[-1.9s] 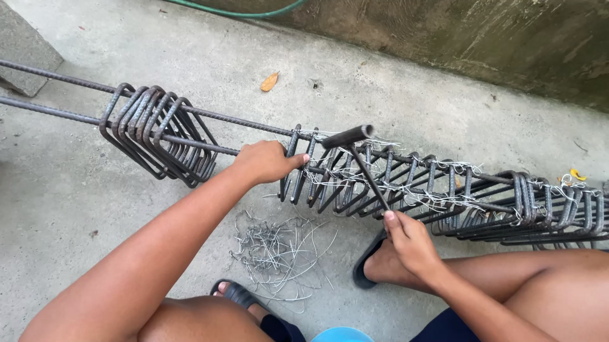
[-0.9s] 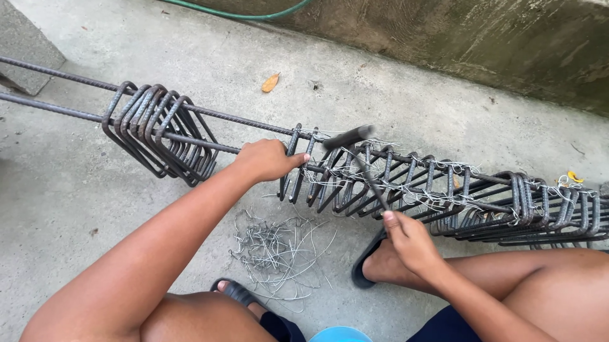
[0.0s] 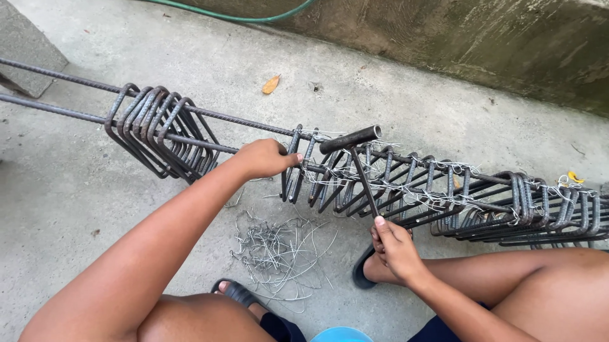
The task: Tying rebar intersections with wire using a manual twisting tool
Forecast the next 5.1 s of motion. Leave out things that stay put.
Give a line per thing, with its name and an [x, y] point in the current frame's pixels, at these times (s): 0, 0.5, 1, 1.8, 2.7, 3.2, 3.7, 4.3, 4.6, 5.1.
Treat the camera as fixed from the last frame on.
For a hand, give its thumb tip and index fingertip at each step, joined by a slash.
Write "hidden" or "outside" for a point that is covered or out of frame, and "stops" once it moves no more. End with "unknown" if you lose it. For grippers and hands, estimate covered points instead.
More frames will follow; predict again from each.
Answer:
T-shaped metal wire twisting tool: [364, 178] [352, 182] [351, 186] [335, 177] [340, 169] [343, 161] [344, 100] [346, 94] [340, 93] [339, 102]
left hand: [300, 157]/[280, 165] [305, 157]/[276, 175] [305, 157]/[276, 173] [265, 147]/[257, 152] [261, 150]/[244, 165] [257, 150]/[255, 148] [315, 167]/[311, 151] [316, 170]/[311, 158] [316, 170]/[312, 159] [318, 169]/[314, 154]
right hand: [380, 220]/[376, 240] [369, 223]/[365, 243] [366, 227]/[363, 248] [379, 193]/[391, 210] [392, 160]/[411, 160] [400, 154]/[398, 150] [392, 107]/[393, 108] [394, 103]/[396, 104] [390, 103]/[393, 103] [386, 111]/[391, 109]

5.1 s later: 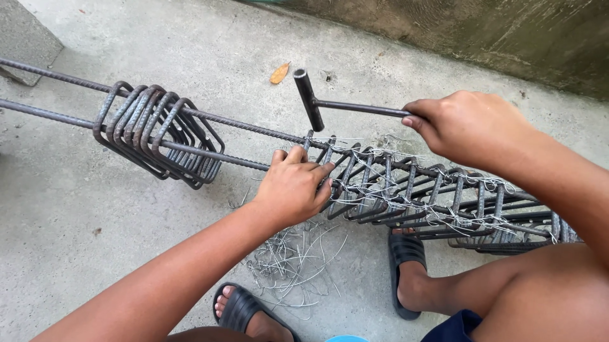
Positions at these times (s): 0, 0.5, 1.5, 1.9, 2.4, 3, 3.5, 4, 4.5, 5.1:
T-shaped metal wire twisting tool: [356, 107] [383, 102] [397, 111] [391, 118] [397, 248] [364, 234] [356, 241] [343, 232] [318, 235] [339, 213]
left hand: [330, 181]/[326, 162] [333, 165]/[304, 172] [346, 172]/[324, 178] [343, 171]/[325, 178] [335, 153]/[317, 164] [324, 139]/[307, 159] [317, 137]/[300, 158] [307, 135]/[295, 156] [303, 151]/[285, 167] [305, 151]/[286, 166]
right hand: [410, 121]/[416, 116] [435, 112]/[452, 116] [443, 119]/[467, 128] [446, 121]/[462, 130] [481, 228]/[467, 221] [427, 257]/[438, 222] [421, 284]/[426, 233] [418, 257]/[404, 216] [385, 228]/[379, 214] [416, 203]/[426, 201]

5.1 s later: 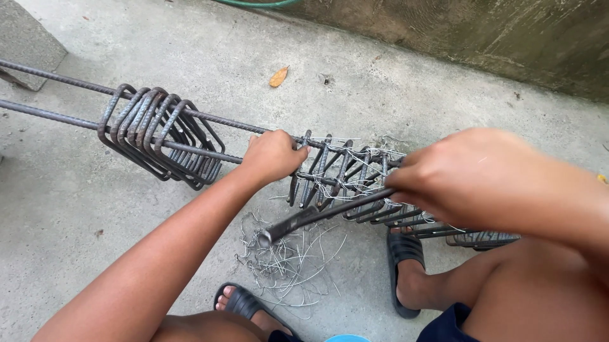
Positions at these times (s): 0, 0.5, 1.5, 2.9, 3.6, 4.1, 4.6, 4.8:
T-shaped metal wire twisting tool: [338, 209] [357, 88] [341, 133] [309, 160] [333, 116] [342, 101] [361, 113] [368, 98]
left hand: [304, 150]/[286, 166] [302, 151]/[283, 164] [305, 147]/[292, 158] [299, 151]/[289, 167] [300, 154]/[292, 167] [308, 156]/[291, 168] [317, 167]/[289, 167] [316, 160]/[300, 163]
right hand: [412, 198]/[423, 196] [416, 108]/[393, 94] [416, 138]/[389, 129] [395, 144]/[362, 141] [386, 125]/[369, 118] [397, 119]/[383, 107] [417, 131]/[401, 121] [421, 119]/[405, 108]

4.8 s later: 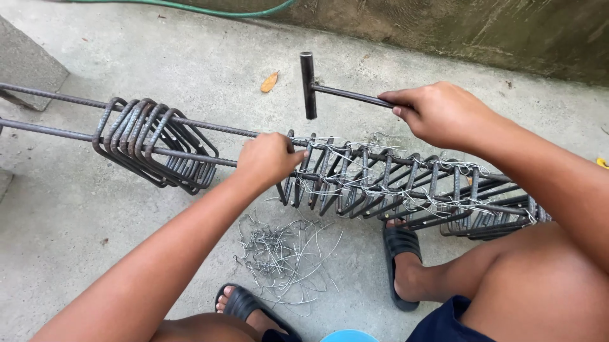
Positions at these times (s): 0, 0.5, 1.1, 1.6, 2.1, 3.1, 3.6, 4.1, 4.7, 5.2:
T-shaped metal wire twisting tool: [348, 95] [359, 97] [305, 185] [315, 174] [366, 100] [371, 90] [386, 58] [387, 139] [370, 179] [364, 200]
left hand: [306, 158]/[292, 162] [306, 159]/[292, 166] [293, 148]/[289, 155] [277, 147]/[277, 154] [302, 170]/[303, 164] [314, 178]/[321, 177] [310, 193]/[302, 185] [309, 199]/[303, 137] stops
right hand: [399, 112]/[385, 103] [413, 110]/[406, 105] [365, 172]/[356, 169] [372, 162]/[360, 158] [405, 120]/[393, 112] [418, 108]/[411, 105] [428, 86]/[427, 107] [430, 148]/[430, 155] [408, 178]/[421, 177] [394, 188]/[409, 180]

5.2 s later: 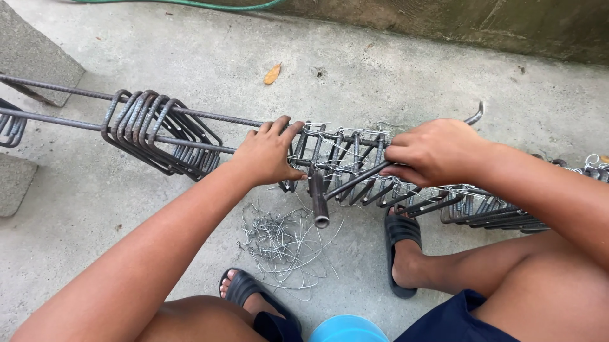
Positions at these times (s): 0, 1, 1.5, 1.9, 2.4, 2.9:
T-shaped metal wire twisting tool: [358, 181] [352, 198] [357, 185] [337, 155] [347, 112] [366, 103]
left hand: [306, 177]/[300, 122] [302, 180]/[305, 119] [299, 183]/[307, 119] [283, 169]/[284, 118] [286, 171]/[290, 126] [288, 166]/[300, 126]
right hand: [387, 168]/[403, 159] [377, 185]/[393, 172] [381, 172]/[404, 164] [370, 154]/[379, 156] [379, 125]/[387, 129] [397, 115]/[408, 125]

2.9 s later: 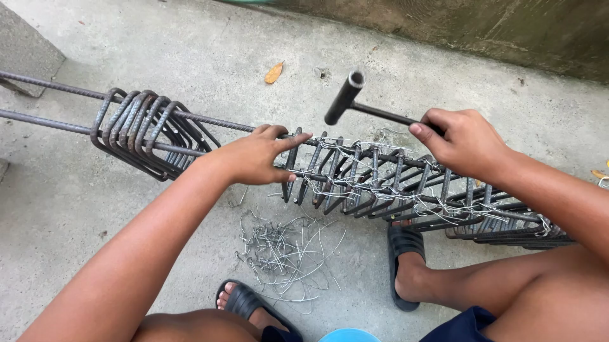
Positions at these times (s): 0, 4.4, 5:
T-shaped metal wire twisting tool: [383, 114] hidden [572, 104]
left hand: [298, 177]/[311, 135] [288, 212]/[281, 210] [359, 190]/[340, 191]

